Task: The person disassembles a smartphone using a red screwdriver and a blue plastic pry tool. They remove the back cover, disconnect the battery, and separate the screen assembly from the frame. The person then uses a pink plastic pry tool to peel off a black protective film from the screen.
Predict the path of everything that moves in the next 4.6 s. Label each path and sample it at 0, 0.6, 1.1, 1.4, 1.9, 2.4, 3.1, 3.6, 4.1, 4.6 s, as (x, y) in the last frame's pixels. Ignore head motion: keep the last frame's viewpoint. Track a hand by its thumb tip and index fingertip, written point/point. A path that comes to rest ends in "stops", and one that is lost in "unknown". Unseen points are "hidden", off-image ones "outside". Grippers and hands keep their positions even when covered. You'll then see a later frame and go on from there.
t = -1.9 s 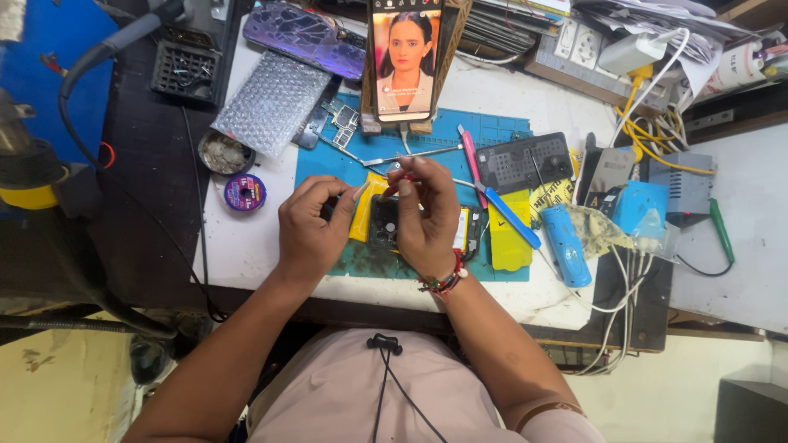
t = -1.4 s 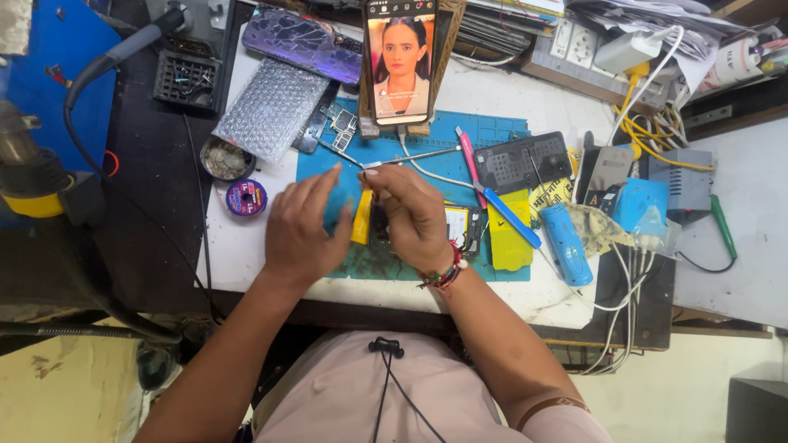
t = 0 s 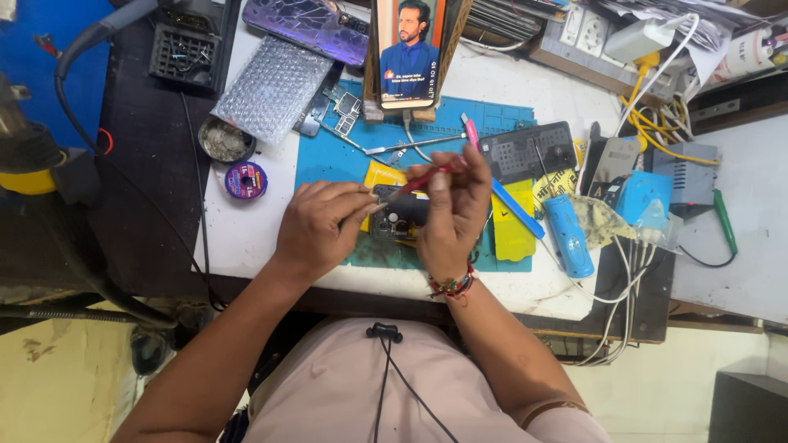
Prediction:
red screwdriver: (426, 178) (408, 197) (391, 210) hidden hidden hidden (398, 183) (433, 196) (406, 207) hidden
black smartphone with open back: (416, 218) (416, 218) (431, 216) (437, 210) (435, 209) (436, 210) (428, 209) stops
left hand: (375, 210)/(373, 197) (344, 194)/(346, 157) (382, 248)/(372, 165) (365, 238)/(371, 160) (366, 236)/(364, 154) (366, 242)/(361, 152) (385, 242)/(370, 158) (347, 190)/(352, 160) (376, 242)/(378, 177) (373, 228)/(377, 167)
right hand: (438, 182)/(463, 149) (415, 201)/(435, 172) (396, 215)/(404, 200) (378, 209)/(371, 193) (375, 198)/(370, 182) (386, 194)/(374, 175) (406, 185)/(417, 152) (442, 201)/(465, 177) (412, 213)/(428, 192) (368, 225)/(376, 215)

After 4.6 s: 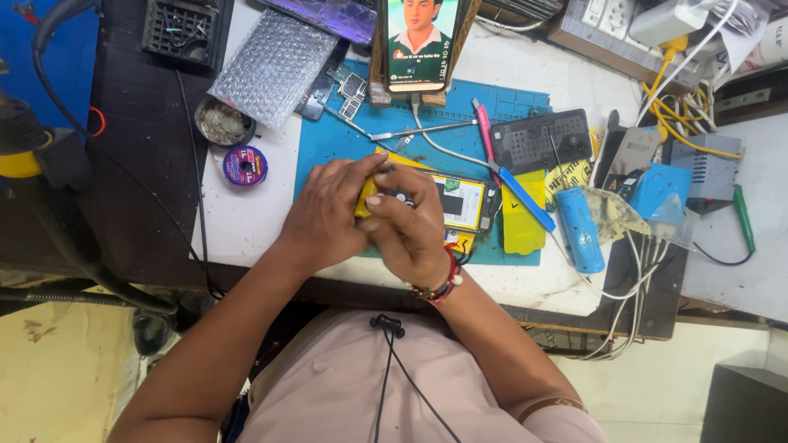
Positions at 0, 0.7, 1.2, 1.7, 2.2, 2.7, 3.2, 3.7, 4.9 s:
red screwdriver: hidden hidden (388, 187) (436, 180) (426, 205) hidden hidden hidden (434, 205)
left hand: (376, 217)/(382, 153) (385, 225)/(377, 152) (383, 227)/(379, 154) (385, 209)/(383, 196) (388, 232)/(386, 159) (388, 227)/(384, 158) (384, 228)/(382, 154) (388, 224)/(380, 154) (350, 173)/(354, 149)
right hand: (372, 214)/(380, 205) (388, 201)/(382, 188) (400, 195)/(395, 176) (455, 182)/(480, 157) (438, 211)/(460, 189) (395, 218)/(392, 209) (404, 211)/(401, 198) (402, 214)/(403, 203) (444, 207)/(466, 185)

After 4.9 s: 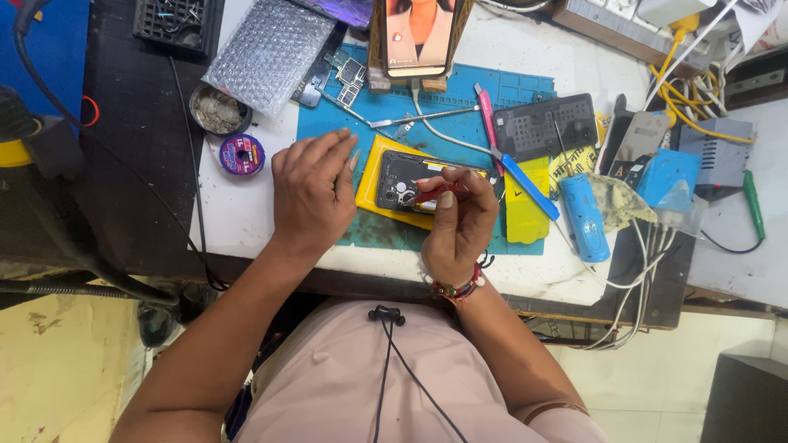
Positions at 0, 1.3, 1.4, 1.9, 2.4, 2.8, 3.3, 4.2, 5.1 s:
red screwdriver: (435, 193) (420, 194) (417, 194) (438, 176) (432, 175) hidden hidden (420, 167) hidden
left hand: (349, 162)/(353, 137) (393, 219)/(382, 142) (392, 221)/(381, 142) (393, 213)/(389, 194) (351, 167)/(351, 143) (389, 225)/(386, 165) (390, 215)/(388, 161) (392, 223)/(387, 169) (397, 221)/(389, 159)
right hand: (445, 196)/(467, 173) (417, 198)/(427, 179) (435, 193)/(427, 178) (453, 179)/(475, 149) (439, 182)/(462, 157) (403, 192)/(402, 180) (401, 179)/(400, 162) (435, 164)/(463, 130) (425, 186)/(433, 174)

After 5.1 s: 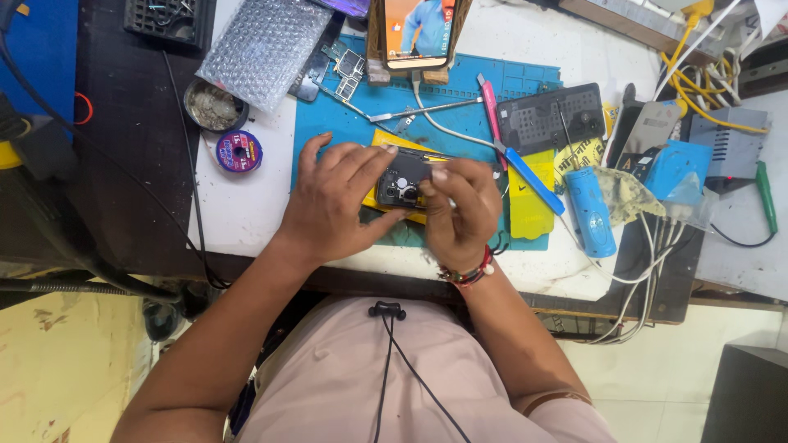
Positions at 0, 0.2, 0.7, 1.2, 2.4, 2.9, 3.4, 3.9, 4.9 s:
red screwdriver: hidden hidden (418, 172) hidden (449, 193) (442, 194) (436, 196) (430, 197) (531, 210)
left hand: (399, 217)/(390, 154) (398, 215)/(391, 151) (396, 215)/(389, 152) (396, 216)/(389, 147) (398, 214)/(396, 160) (396, 215)/(394, 157) (393, 215)/(392, 157) (394, 215)/(393, 157) (349, 162)/(343, 117)
right hand: (427, 181)/(435, 169) (429, 174)/(439, 158) (439, 177)/(431, 158) (428, 174)/(439, 153) (454, 202)/(481, 180) (424, 207)/(423, 198) (416, 208)/(418, 198) (449, 200)/(443, 186) (539, 219)/(578, 199)

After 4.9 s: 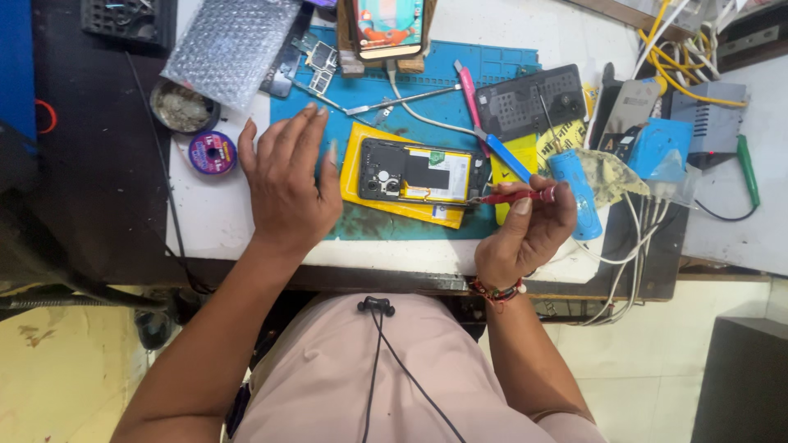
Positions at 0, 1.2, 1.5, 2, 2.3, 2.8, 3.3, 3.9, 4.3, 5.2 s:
red screwdriver: (517, 196) (471, 201) (459, 200) (453, 196) (456, 194) (468, 191) (481, 139) (499, 64) stops
black smartphone with open back: (422, 174) (383, 172) (383, 170) (384, 172) (385, 172) (385, 172) (383, 171) (421, 170) (359, 169) (365, 199)
blue pry tool: (510, 160) (510, 160) (510, 160) (510, 160) (510, 160) (510, 160) (538, 146) (549, 104) stops
left hand: (330, 157)/(320, 112) (345, 209)/(322, 123) (411, 217)/(407, 184) (424, 215)/(421, 195) (426, 215)/(421, 194) (424, 215)/(421, 203) (303, 172)/(293, 137) (370, 235)/(376, 221) (372, 187)/(389, 191) (390, 216)/(393, 194)
right hand: (525, 205)/(562, 183) (484, 205)/(499, 192) (468, 206)/(476, 195) (463, 200)/(473, 186) (474, 201)/(477, 182) (486, 195)/(515, 168) (418, 202)/(430, 141) (456, 193)/(452, 190) (429, 231)/(476, 197) (425, 210)/(459, 190)

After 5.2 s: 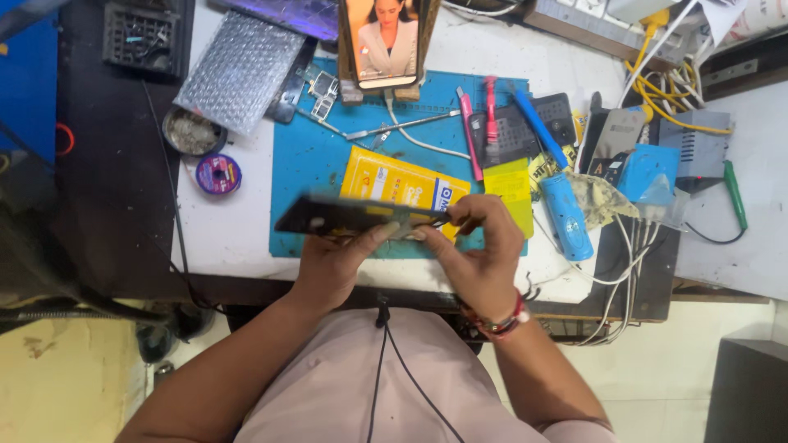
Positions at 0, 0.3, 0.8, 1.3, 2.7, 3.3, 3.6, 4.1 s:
black smartphone with open back: (363, 218) (363, 234) (365, 244) (360, 223) (358, 168) (388, 192) (389, 205) (367, 203)
left hand: (387, 235)/(390, 214) (384, 244)/(390, 227) (384, 245)/(389, 234) (377, 230)/(385, 220) (369, 174)/(373, 161) (294, 215)/(386, 179) (356, 206)/(388, 205) (368, 196)/(377, 185)
right hand: (421, 230)/(453, 211) (430, 236)/(456, 229) (429, 238)/(455, 231) (419, 232)/(442, 226) (403, 216)/(421, 216) (460, 180)/(466, 185) (440, 168)/(447, 169) (391, 193)/(401, 197)

